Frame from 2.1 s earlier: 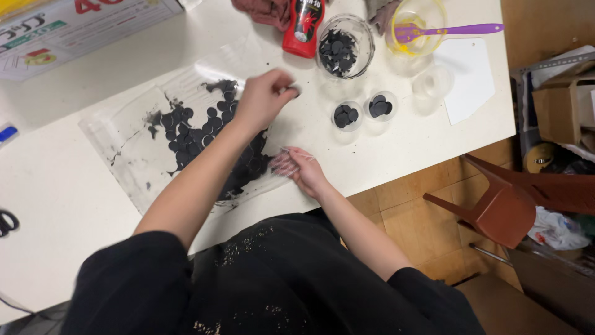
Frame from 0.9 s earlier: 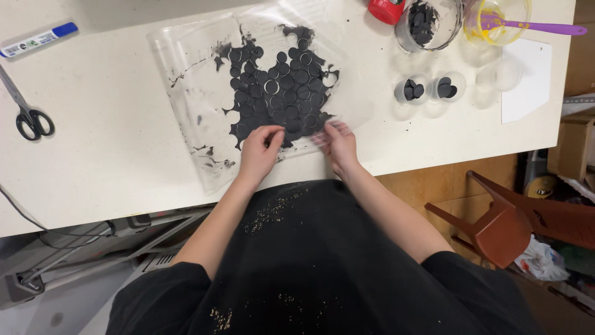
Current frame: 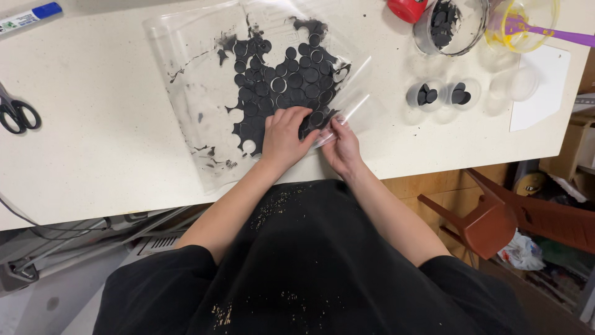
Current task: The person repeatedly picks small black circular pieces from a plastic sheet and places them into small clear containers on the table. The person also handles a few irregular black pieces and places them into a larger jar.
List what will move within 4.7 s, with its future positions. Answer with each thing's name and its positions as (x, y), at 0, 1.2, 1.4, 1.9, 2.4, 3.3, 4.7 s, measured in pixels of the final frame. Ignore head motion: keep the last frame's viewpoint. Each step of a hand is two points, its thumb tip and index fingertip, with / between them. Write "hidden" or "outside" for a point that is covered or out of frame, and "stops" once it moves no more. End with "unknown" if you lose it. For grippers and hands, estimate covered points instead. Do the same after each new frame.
clear plastic sheet with black cut-outs: (265, 93) (267, 90) (267, 88) (264, 91) (278, 86) (272, 86) (267, 90)
small black disc: (317, 119) (298, 106) (309, 104) (414, 91) (441, 92) hidden hidden
left hand: (316, 133)/(309, 111) (306, 106)/(304, 104) (318, 103)/(321, 102) (434, 93)/(434, 90) (455, 95)/(444, 96) (463, 71)/(467, 63) (302, 131)/(300, 118)
right hand: (334, 118)/(334, 116) (339, 122)/(335, 119) (343, 128)/(340, 122) (343, 129)/(336, 125) (346, 129)/(343, 115) (342, 129)/(339, 127) (327, 131)/(321, 129)

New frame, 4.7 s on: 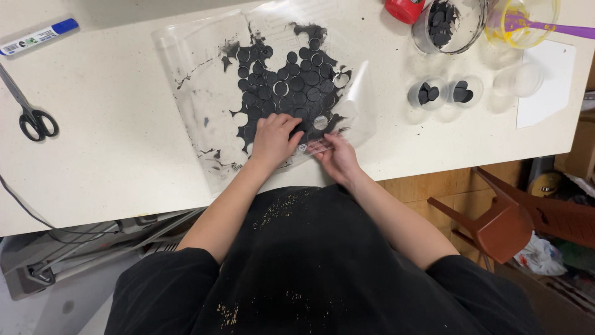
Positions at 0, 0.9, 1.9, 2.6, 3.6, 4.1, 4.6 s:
small black disc: hidden (344, 137) (364, 140) (381, 144) (379, 128) (366, 124) (384, 116)
left hand: (301, 134)/(299, 121) (334, 139)/(338, 113) (364, 140)/(367, 119) (383, 144)/(386, 124) (380, 129)/(379, 119) (367, 125)/(363, 115) (379, 118)/(379, 109)
right hand: (327, 134)/(321, 131) (361, 141)/(354, 139) (377, 150)/(369, 148) (392, 146)/(387, 148) (423, 111)/(414, 113) (456, 14)/(446, 13) (468, 38)/(471, 23)

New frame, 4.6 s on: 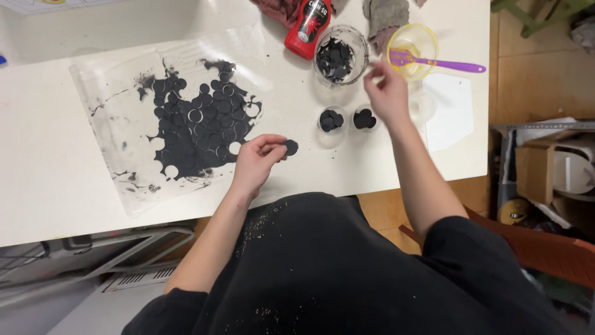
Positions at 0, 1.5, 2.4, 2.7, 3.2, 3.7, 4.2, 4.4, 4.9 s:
small black disc: (290, 147) (301, 185) (305, 181) (303, 181) (303, 185) (300, 181) (299, 180) (299, 180) (292, 170)
left hand: (284, 149)/(286, 140) (290, 185)/(296, 175) (301, 188)/(300, 175) (299, 188)/(298, 175) (298, 190)/(299, 178) (295, 187)/(295, 176) (295, 186)/(295, 176) (295, 186)/(294, 175) (290, 175)/(289, 163)
right hand: (367, 77)/(369, 64) (311, 189)/(309, 187) (315, 186)/(311, 186) (319, 185)/(313, 184) (315, 186)/(311, 186) (314, 182)/(309, 184) (310, 184)/(306, 185) (311, 183)/(306, 184) (355, 119)/(350, 119)

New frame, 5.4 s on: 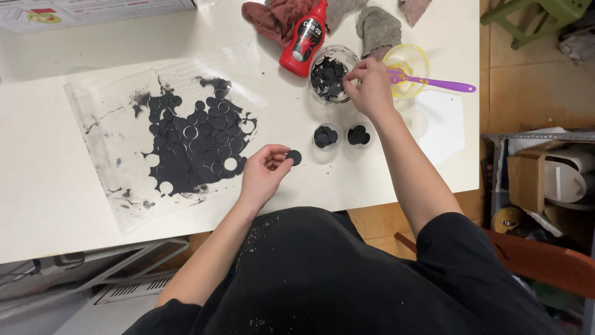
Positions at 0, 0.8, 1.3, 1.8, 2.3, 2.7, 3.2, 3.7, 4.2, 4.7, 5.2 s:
clear plastic sheet with black cut-outs: (175, 138) (175, 138) (175, 138) (175, 138) (175, 138) (174, 138) (159, 144) (163, 138) (172, 133) (178, 130) (167, 141)
small black disc: (293, 157) (356, 134) hidden hidden hidden hidden hidden hidden hidden hidden hidden
small black disc: hidden hidden hidden hidden hidden hidden (188, 175) (201, 177) (359, 129) hidden hidden
left hand: (291, 162)/(289, 151) (348, 134)/(351, 128) (336, 95)/(337, 98) (170, 205)/(164, 198) (159, 206)/(162, 202) (165, 188)/(169, 173) (143, 197)/(157, 174) (146, 197)/(159, 177) (180, 188)/(178, 178) (181, 186)/(185, 176) (174, 192)/(180, 170)
right hand: (346, 83)/(348, 80) (382, 121)/(384, 116) (393, 141)/(397, 138) (315, 120)/(312, 117) (264, 175)/(266, 159) (224, 175)/(227, 173) (188, 185)/(183, 164) (201, 178)/(206, 174) (365, 133)/(363, 130) (268, 153)/(266, 148) (179, 181)/(183, 157)

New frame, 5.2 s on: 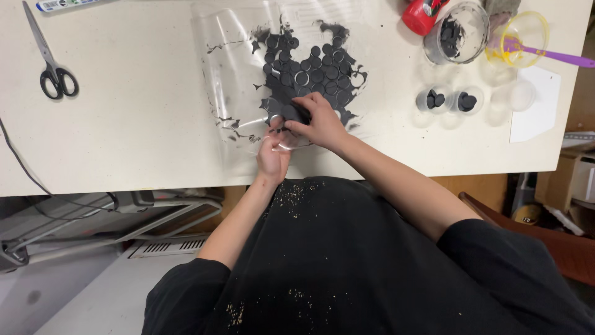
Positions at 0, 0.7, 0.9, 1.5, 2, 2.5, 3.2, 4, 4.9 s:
small black disc: (299, 112) (374, 97) (469, 101) hidden hidden hidden hidden hidden hidden
thin irregular black scrap: hidden hidden hidden hidden hidden (291, 105) (376, 81) (458, 57) hidden
left hand: (277, 139)/(281, 117) (275, 140)/(278, 120) (273, 136)/(274, 118) (279, 144)/(273, 123) (274, 136)/(273, 110) (281, 135)/(281, 107) (275, 138)/(271, 116) (278, 138)/(272, 122) (299, 136)/(289, 121)
right hand: (290, 126)/(295, 101) (377, 102)/(376, 102) (471, 104)/(472, 101) (471, 93)/(483, 87) (294, 122)/(293, 101) (297, 111)/(295, 103) (386, 84)/(381, 82) (465, 53)/(465, 53) (381, 80)/(377, 71)

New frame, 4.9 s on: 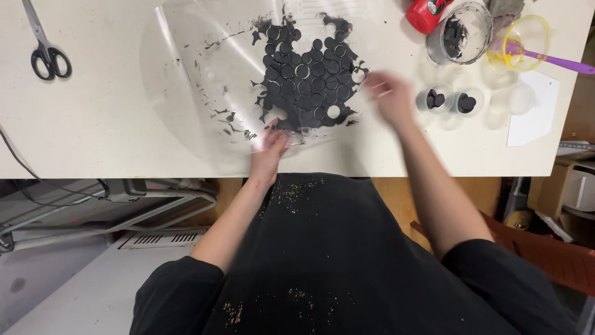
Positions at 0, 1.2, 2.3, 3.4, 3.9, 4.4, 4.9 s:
clear plastic sheet with black cut-outs: (286, 74) (278, 74) (279, 76) (282, 78) (262, 84) (261, 74) (267, 78)
irregular black piece: hidden hidden hidden (302, 120) (439, 40) hidden hidden
left hand: (285, 137)/(276, 121) (279, 137)/(272, 125) (286, 139)/(279, 124) (294, 135)/(295, 116) (269, 143)/(260, 123) (234, 138)/(231, 112) (250, 135)/(254, 112)
right hand: (370, 85)/(367, 76) (400, 82)/(398, 78) (331, 111)/(329, 105) (307, 121)/(309, 118) (440, 53)/(444, 45) (301, 97)/(296, 83) (257, 129)/(261, 103)

